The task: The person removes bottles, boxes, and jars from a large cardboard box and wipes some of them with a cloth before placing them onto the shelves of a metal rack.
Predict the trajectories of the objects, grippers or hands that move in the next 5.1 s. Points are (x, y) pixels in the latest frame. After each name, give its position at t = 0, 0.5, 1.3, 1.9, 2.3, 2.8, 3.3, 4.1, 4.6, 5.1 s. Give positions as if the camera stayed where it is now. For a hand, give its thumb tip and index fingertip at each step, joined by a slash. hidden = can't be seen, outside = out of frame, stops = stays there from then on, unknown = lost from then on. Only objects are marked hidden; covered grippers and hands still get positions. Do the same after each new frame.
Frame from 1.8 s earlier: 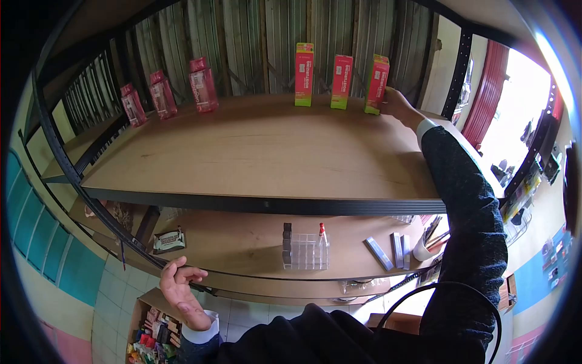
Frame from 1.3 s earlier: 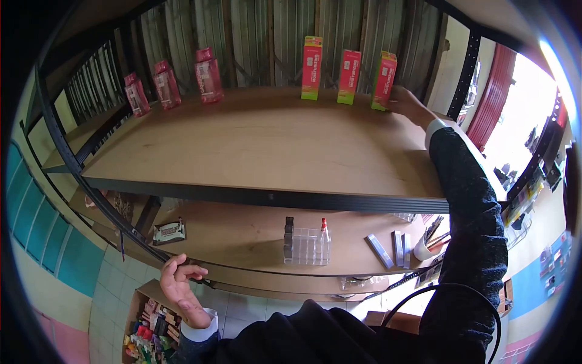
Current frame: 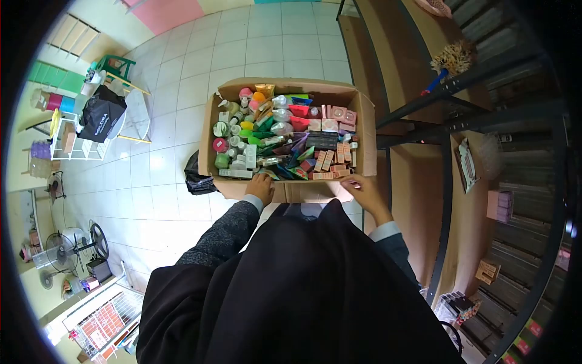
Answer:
pink and lime green carton: (296, 96) (296, 96) (294, 99) (290, 97) (287, 96) (304, 87) (448, 135) hidden hidden hidden
left hand: (272, 189)/(270, 180) (253, 161)/(253, 153) (244, 164)/(241, 154) (246, 165)/(243, 154) (244, 168)/(241, 156) (246, 152)/(241, 140) (391, 143)/(398, 126) (457, 293)/(470, 281) (455, 314)/(466, 301) (449, 318)/(461, 307)
right hand: (344, 185)/(343, 182) (309, 180)/(309, 172) (305, 99)/(310, 103) (301, 100)/(304, 99) (295, 96)/(298, 99) (313, 91)/(318, 85) (464, 161)/(465, 118) unknown

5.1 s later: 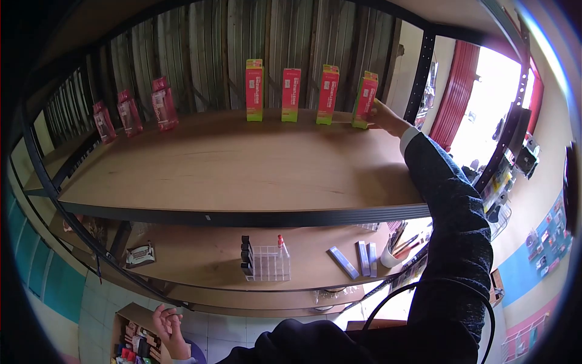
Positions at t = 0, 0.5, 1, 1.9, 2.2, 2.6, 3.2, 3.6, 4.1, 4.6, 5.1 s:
dark green jar: outside outside outside outside outside outside outside outside (117, 333) (140, 326) (60, 191)
left hand: (173, 318)/(163, 305) (172, 323)/(159, 310) (168, 334)/(157, 324) outside outside outside outside outside (121, 339)/(101, 323) (151, 339)/(122, 322) (117, 357)/(98, 349)
right hand: (361, 115)/(362, 104) (363, 123)/(363, 105) (395, 136)/(391, 131) (121, 347)/(122, 346) (130, 359)/(132, 358) (137, 357)/(139, 356) (140, 357)/(142, 355) (113, 356)/(109, 348) (114, 321)/(118, 321) (136, 342)/(129, 315) (50, 208)/(55, 175)

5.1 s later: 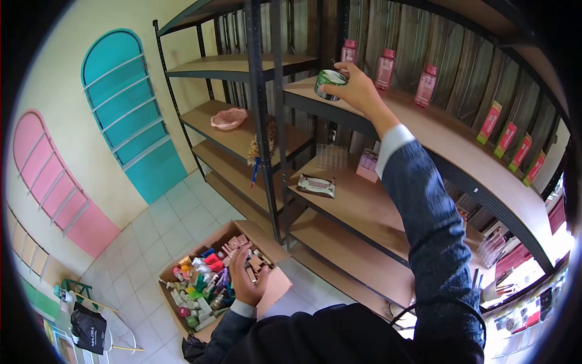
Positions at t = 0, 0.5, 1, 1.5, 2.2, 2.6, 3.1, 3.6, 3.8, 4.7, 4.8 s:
dark green jar: (330, 85) (315, 83) hidden hidden hidden (312, 83) stops
pink jar: (184, 311) (184, 311) (184, 312) (185, 312) (182, 270) (218, 228) (332, 115) (348, 96) (346, 95) hidden hidden
left hand: (264, 269)/(248, 251) (190, 259)/(174, 245) (162, 276)/(154, 271) (183, 311)/(179, 308) (189, 275)/(172, 262) (226, 240)/(203, 215) (281, 225)/(253, 191) (226, 253)/(203, 233) (210, 258)/(186, 241) (188, 317)/(183, 312) (193, 321)/(190, 316)
right hand: (324, 89)/(340, 69) (314, 85)/(328, 67) (245, 158)/(249, 150) (211, 260)/(208, 253) (194, 269)/(194, 256) (221, 229)/(222, 217) (325, 123)/(338, 104) (343, 95)/(350, 88) (343, 92)/(348, 86) (222, 249)/(219, 240) (212, 261)/(210, 252)

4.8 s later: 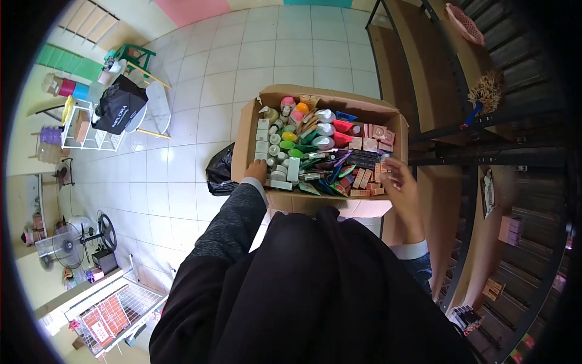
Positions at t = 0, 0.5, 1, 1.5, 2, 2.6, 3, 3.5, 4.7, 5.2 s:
light green jar: hidden (285, 163) (455, 183) hidden hidden hidden hidden hidden hidden hidden
white-lidded jar: hidden hidden hidden hidden hidden hidden hidden (327, 143) (503, 308) (491, 299)
left hand: (263, 171)/(263, 163) (283, 159)/(281, 154) (403, 175)/(409, 168) (409, 183)/(409, 170) (400, 182)/(400, 165) (279, 151)/(270, 142) (276, 175)/(275, 163) (323, 147)/(324, 133) (498, 316)/(511, 294) (488, 293)/(491, 284)
right hand: (384, 176)/(389, 160) (351, 181)/(355, 161) (450, 190)/(461, 167) unknown

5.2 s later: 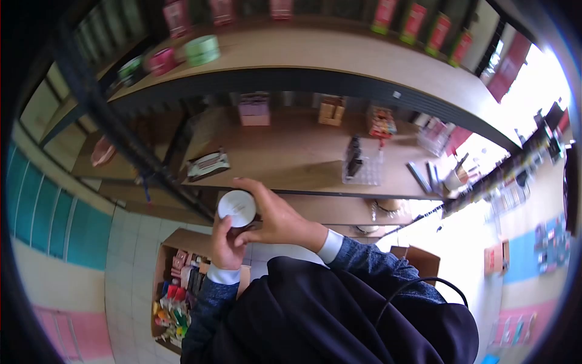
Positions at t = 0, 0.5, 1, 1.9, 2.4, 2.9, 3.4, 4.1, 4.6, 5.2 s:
white-lidded jar: (237, 208) (303, 252) (397, 328) outside (497, 361) (514, 343) hidden hidden hidden hidden
left hand: (227, 218)/(233, 200) (301, 253)/(312, 241) (402, 330)/(406, 319) outside (499, 361)/(497, 360) (516, 342)/(514, 341) unknown
right hand: (241, 240)/(239, 183) (328, 267)/(344, 244) (414, 347)/(429, 340) outside unknown

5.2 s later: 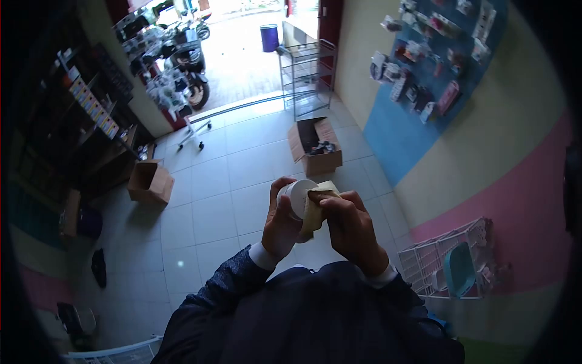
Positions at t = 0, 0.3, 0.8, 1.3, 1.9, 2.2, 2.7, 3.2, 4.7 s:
white-lidded jar: (298, 198) (130, 264) (89, 282) (71, 258) (57, 247) (53, 246) (50, 227) (49, 213) (44, 186)
yellow cloth: (316, 207) (152, 268) (105, 283) (82, 246) (67, 246) (60, 241) (54, 223) (52, 209) (48, 186)
left hand: (277, 192)/(295, 179) (118, 270)/(127, 249) (86, 286)/(87, 278) (66, 267)/(69, 262) (54, 253)/(57, 249) (50, 251)/(53, 248) (47, 230)/(50, 228) (46, 216)/(49, 214) (44, 186)/(44, 189)
right hand: (328, 212)/(327, 202) (150, 268)/(134, 265) (102, 280)/(87, 274) (77, 235)/(70, 235) (65, 243)/(57, 240) (58, 237)/(52, 235) (53, 221)/(47, 218) (51, 210)/(47, 208) (47, 183)/(44, 181)

